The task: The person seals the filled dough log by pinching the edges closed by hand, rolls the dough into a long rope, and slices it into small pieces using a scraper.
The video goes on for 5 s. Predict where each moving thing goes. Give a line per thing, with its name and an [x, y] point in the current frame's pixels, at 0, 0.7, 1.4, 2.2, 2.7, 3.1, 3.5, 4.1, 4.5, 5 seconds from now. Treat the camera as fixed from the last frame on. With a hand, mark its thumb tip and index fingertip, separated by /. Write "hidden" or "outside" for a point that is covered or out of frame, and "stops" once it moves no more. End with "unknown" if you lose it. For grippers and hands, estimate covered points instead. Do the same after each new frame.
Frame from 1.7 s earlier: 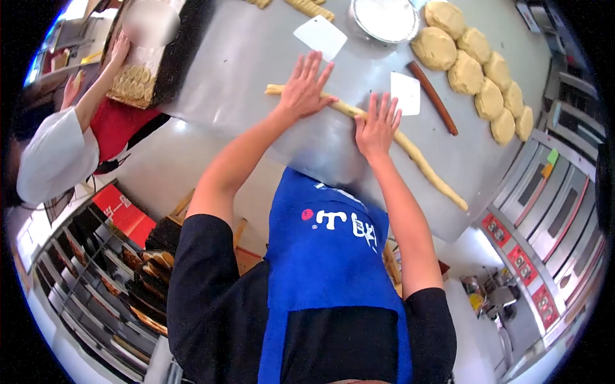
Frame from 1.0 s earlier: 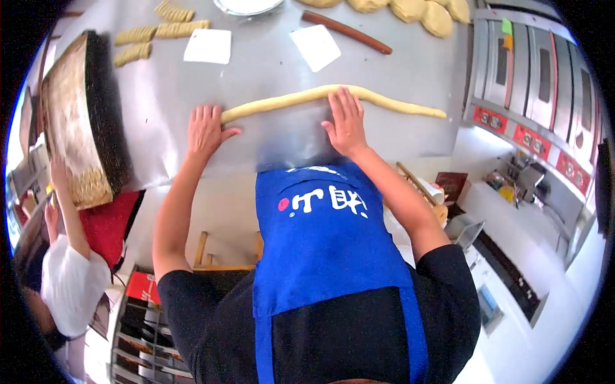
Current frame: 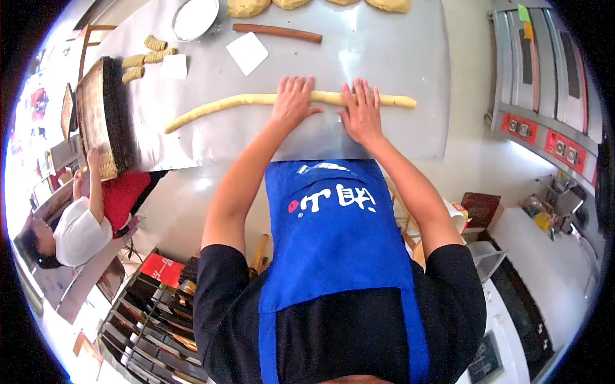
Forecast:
white plastic dough scraper: [247, 53] [247, 53] [247, 53] [246, 46] [327, 68] [437, 107] [432, 117] [418, 104] [425, 106] [418, 98]
left hand: [322, 108]/[311, 77] [360, 108]/[356, 82] [397, 114]/[387, 83] [266, 49]/[229, 43] [315, 68]/[319, 67] [409, 112]/[406, 88] [409, 107]/[407, 98] stops
right hand: [338, 110]/[344, 84] [372, 112]/[385, 93] [421, 110]/[435, 95] [421, 103]/[435, 95] [393, 106]/[405, 85] [436, 122]/[438, 118] [437, 128]/[440, 126] [420, 117]/[421, 117] [424, 115]/[427, 118] [421, 110]/[423, 111]

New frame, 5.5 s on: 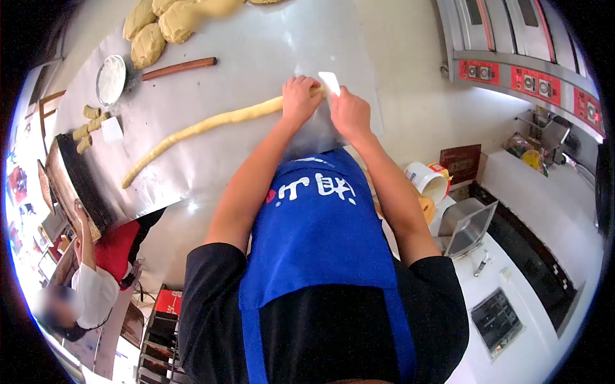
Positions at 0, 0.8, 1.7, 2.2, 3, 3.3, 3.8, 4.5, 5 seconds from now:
long yellow dough rope: [220, 119] [219, 120] [219, 119] [220, 118] [212, 118] [207, 120] [214, 118] [223, 117] [223, 118]
white plastic dough scraper: [330, 84] [320, 86] [321, 93] [316, 94] [302, 94] [314, 93] [335, 92] [319, 124] [303, 91]
left hand: [320, 92]/[317, 86] [314, 96]/[313, 88] [308, 99]/[304, 89] [303, 99]/[299, 91] [296, 105]/[296, 93] [296, 109]/[294, 94] [289, 113]/[276, 96] [300, 104]/[295, 90] [299, 97]/[296, 91]
right hand: [334, 95]/[339, 97] [321, 99]/[328, 101] [323, 99]/[329, 102] [319, 102]/[324, 105] [306, 105]/[308, 105] [305, 107]/[308, 110] [337, 93]/[338, 96] [324, 121]/[330, 121] [305, 100]/[311, 106]

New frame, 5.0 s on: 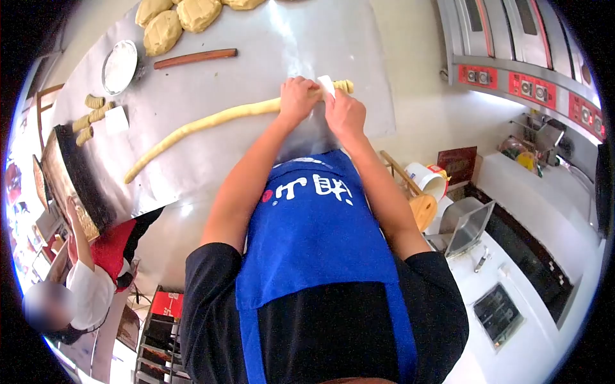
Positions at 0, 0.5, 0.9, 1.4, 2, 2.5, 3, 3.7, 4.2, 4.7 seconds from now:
white plastic dough scraper: [327, 87] [322, 85] [317, 88] [313, 90] [302, 90] [302, 90] [297, 91] [310, 99] [325, 101] [323, 102]
left hand: [320, 94]/[316, 88] [315, 94]/[314, 86] [313, 96]/[311, 89] [308, 97]/[306, 90] [301, 100]/[298, 92] [298, 102]/[296, 93] [293, 104]/[291, 95] [289, 111]/[284, 96] [288, 110]/[286, 87] [284, 111]/[278, 95]
right hand: [329, 96]/[334, 102] [326, 96]/[329, 99] [316, 99]/[323, 105] [315, 102]/[320, 104] [307, 105]/[311, 107] [301, 101]/[308, 103] [299, 102]/[305, 105] [310, 100]/[316, 101] [328, 98]/[330, 98] [326, 100]/[330, 98]

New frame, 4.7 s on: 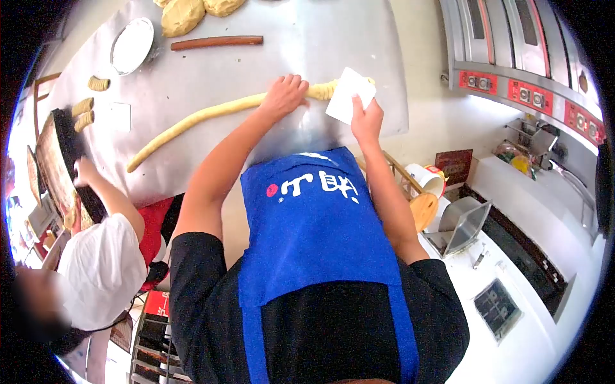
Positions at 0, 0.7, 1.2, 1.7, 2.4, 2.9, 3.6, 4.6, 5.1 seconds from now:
white plastic dough scraper: [351, 96] [353, 113] [316, 95] [318, 85] [311, 87] [307, 88] [302, 87] [291, 86] [349, 107]
left hand: [307, 103]/[302, 86] [311, 92]/[306, 85] [310, 92]/[308, 87] [311, 95]/[310, 89] [307, 96]/[305, 88] [301, 95]/[300, 89] [295, 97]/[294, 88] [286, 102]/[285, 92] [282, 107]/[273, 91]
right hand: [355, 94]/[357, 93] [358, 111]/[362, 107] [319, 108]/[321, 101] [320, 96]/[325, 102] [312, 99]/[315, 100] [307, 101]/[311, 103] [304, 98]/[308, 101] [292, 96]/[298, 100] [357, 105]/[356, 105]

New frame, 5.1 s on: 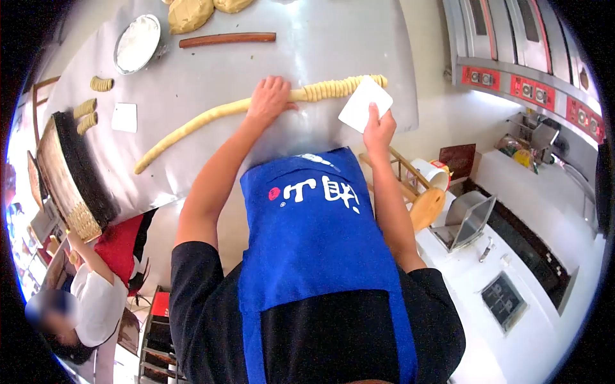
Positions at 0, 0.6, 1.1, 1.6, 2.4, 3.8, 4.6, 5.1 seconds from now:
long yellow dough rope: [256, 103] [254, 103] [254, 104] [247, 107] [259, 103] [247, 106] stops
white plastic dough scraper: [365, 105] [372, 95] [378, 95] [354, 117] [303, 96] [297, 92] [288, 90] [282, 91]
left hand: [297, 104]/[288, 89] [266, 109]/[249, 92] [237, 127]/[211, 103] [299, 112]/[292, 83] [297, 94]/[295, 90] [290, 99]/[288, 91] [283, 101]/[282, 93] [279, 102]/[277, 93]
right hand: [374, 103]/[372, 103] [379, 92]/[375, 90] [388, 93]/[379, 91] [351, 120]/[360, 115] [306, 111]/[310, 113] [299, 105]/[304, 109] [286, 99]/[293, 105] [280, 101]/[289, 107]

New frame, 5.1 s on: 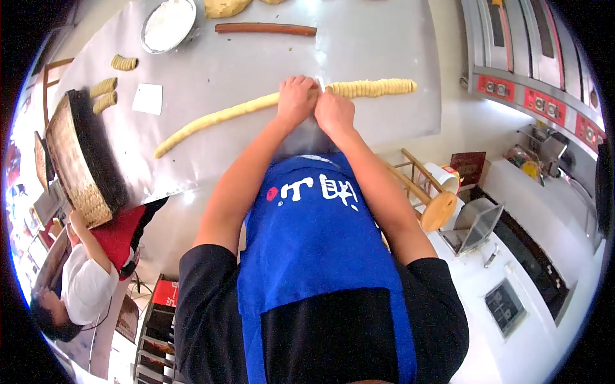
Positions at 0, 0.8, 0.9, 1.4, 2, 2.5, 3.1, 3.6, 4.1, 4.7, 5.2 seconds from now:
long yellow dough rope: [281, 98] [277, 98] [276, 99] [272, 99] [270, 100] [269, 101] [268, 102] [265, 103] [263, 103] stops
white plastic dough scraper: [321, 85] [322, 91] [315, 93] [312, 94] [301, 91] [296, 90] [289, 89] [283, 89] [277, 90] [278, 92] [273, 93]
left hand: [316, 96]/[315, 87] [306, 94]/[305, 87] [305, 97]/[304, 89] [300, 96]/[299, 89] [297, 96]/[294, 90] [292, 97]/[289, 92] [287, 100]/[284, 94] [280, 99]/[278, 92] [275, 101]/[273, 94] [272, 100]/[270, 94] [266, 103]/[264, 95]
right hand: [318, 95]/[326, 102] [321, 95]/[327, 100] [317, 100]/[322, 103] [314, 102]/[319, 106] [303, 101]/[309, 104] [298, 100]/[304, 104] [289, 102]/[295, 104] [283, 101]/[289, 102] [276, 104]/[284, 105] [277, 102]/[283, 104] [270, 100]/[278, 104]

